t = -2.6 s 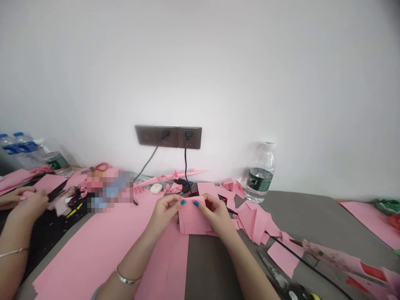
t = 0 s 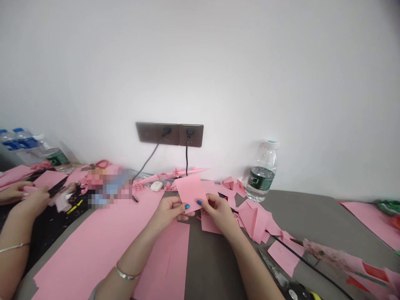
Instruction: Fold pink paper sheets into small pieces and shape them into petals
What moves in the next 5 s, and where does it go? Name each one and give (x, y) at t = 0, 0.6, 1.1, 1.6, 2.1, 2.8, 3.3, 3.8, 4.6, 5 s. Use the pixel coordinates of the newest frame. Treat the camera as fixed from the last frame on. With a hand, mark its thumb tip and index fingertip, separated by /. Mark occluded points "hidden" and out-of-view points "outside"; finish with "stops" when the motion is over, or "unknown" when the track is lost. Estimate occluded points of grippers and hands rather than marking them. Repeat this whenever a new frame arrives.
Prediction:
folded pink paper sheet: (191, 193) (190, 193) (202, 211) (204, 212) (203, 215) (199, 244) (216, 222) (190, 205) (191, 215) (191, 232)
left hand: (191, 203)/(192, 201) (194, 206)/(195, 208) (201, 223)/(198, 233) (201, 228)/(197, 235) (201, 233)/(197, 238) (193, 215)/(183, 225) (179, 203)/(171, 215) (180, 194)/(176, 207) (181, 204)/(186, 200) (188, 218)/(189, 220)
right hand: (197, 199)/(205, 209) (196, 200)/(204, 211) (198, 199)/(196, 203) (208, 189)/(197, 192) (209, 189)/(209, 205) (191, 209)/(204, 218) (214, 192)/(222, 208) (194, 202)/(202, 208) (198, 203)/(201, 218) (202, 210)/(198, 206)

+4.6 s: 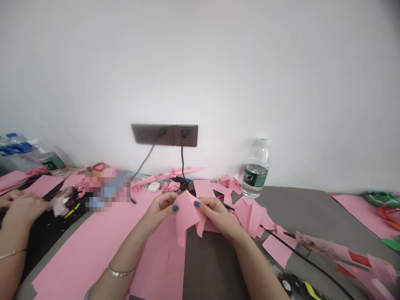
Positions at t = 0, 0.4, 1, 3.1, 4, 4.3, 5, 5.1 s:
folded pink paper sheet: (188, 214) (188, 231) (190, 245) (193, 237) (200, 254) (191, 237) (192, 219) (192, 220)
left hand: (178, 204)/(183, 200) (185, 217)/(186, 220) (190, 227)/(179, 232) unknown
right hand: (194, 202)/(197, 216) (198, 209)/(194, 205) (194, 222)/(195, 228) (201, 224)/(213, 231) (194, 225)/(205, 238) (197, 208)/(211, 220) (216, 186)/(221, 202) (216, 186)/(223, 202)

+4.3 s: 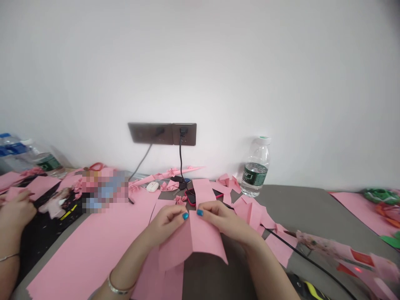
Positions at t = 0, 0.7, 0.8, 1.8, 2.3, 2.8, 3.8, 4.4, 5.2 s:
folded pink paper sheet: (191, 238) (190, 221) (191, 222) (189, 224) (184, 217) (175, 214) hidden hidden hidden
folded pink paper strip: (204, 193) (204, 193) (204, 193) (204, 193) (204, 193) (205, 208) (189, 217) (186, 224) (193, 224)
left hand: (188, 211)/(176, 223) (188, 219)/(180, 223) (188, 220)/(180, 225) (180, 201)/(185, 203) (185, 205)/(188, 202) (169, 202)/(174, 203) (182, 200)/(184, 201) (176, 200)/(182, 199) (181, 201)/(182, 205)
right hand: (197, 208)/(210, 221) (215, 185)/(221, 201) (216, 185)/(223, 202) (198, 198)/(199, 207) (203, 194)/(202, 192) (212, 200)/(212, 190) (194, 197)/(197, 201) (202, 200)/(193, 206) (192, 200)/(196, 210)

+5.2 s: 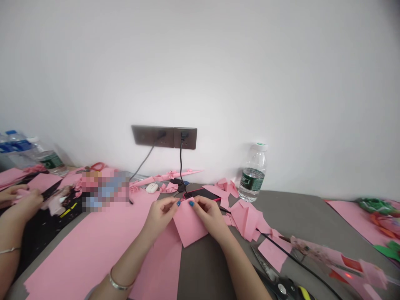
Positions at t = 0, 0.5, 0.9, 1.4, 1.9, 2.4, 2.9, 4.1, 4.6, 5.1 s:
folded pink paper strip: (190, 223) (186, 213) (185, 218) (185, 220) (188, 215) (195, 231) (195, 231) (201, 217) (187, 202) (190, 203)
left hand: (180, 203)/(181, 207) (174, 198)/(171, 206) (175, 197)/(172, 206) (176, 198)/(176, 205) (177, 198)/(178, 203) (183, 209)/(183, 214) (180, 211)/(178, 216) (179, 206)/(177, 214) (175, 199)/(175, 210) (175, 201)/(179, 199)
right hand: (190, 201)/(194, 211) (189, 204)/(194, 210) (188, 206)/(193, 214) (189, 206)/(196, 215) (192, 201)/(195, 210) (190, 203)/(189, 208) (199, 205)/(197, 205) (204, 194)/(205, 203) (193, 198)/(201, 208) (196, 199)/(196, 213)

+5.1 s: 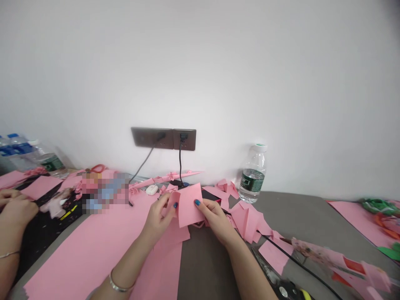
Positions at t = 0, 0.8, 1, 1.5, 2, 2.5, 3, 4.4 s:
folded pink paper strip: (189, 205) (187, 210) (190, 197) (190, 217) (184, 216) (194, 260) (190, 259) (172, 231)
left hand: (174, 202)/(178, 201) (166, 197)/(170, 187) (172, 197)/(180, 192) (183, 211)/(184, 223) (171, 201)/(182, 211) (190, 240)/(186, 240) (192, 235)/(176, 240) (179, 209)/(178, 216)
right hand: (196, 200)/(196, 215) (195, 200)/(196, 211) (198, 197)/(194, 200) (198, 199)/(192, 198) (195, 210)/(196, 216) (189, 246)/(196, 246) (190, 234)/(197, 243) (225, 187)/(222, 196)

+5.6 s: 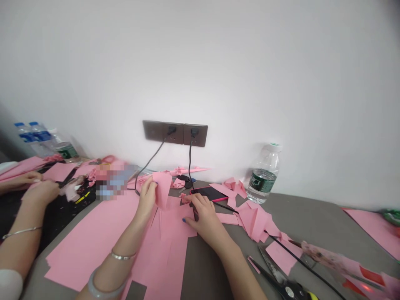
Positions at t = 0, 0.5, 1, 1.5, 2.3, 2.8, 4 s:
folded pink paper sheet: (176, 223) (175, 224) (189, 201) (185, 193) (150, 182) (152, 185) (182, 243)
folded pink paper strip: (162, 189) (166, 188) (176, 187) (187, 187) (149, 179) (151, 183) (181, 241)
long pink paper strip: (169, 265) (169, 265) (169, 265) (169, 265) (169, 265) (167, 255) (198, 201)
right hand: (190, 216)/(183, 203) (187, 215)/(184, 197) (203, 195)/(199, 193) (204, 191)/(205, 198) (176, 221)/(170, 213) (174, 226)/(166, 207) (200, 193)/(204, 190)

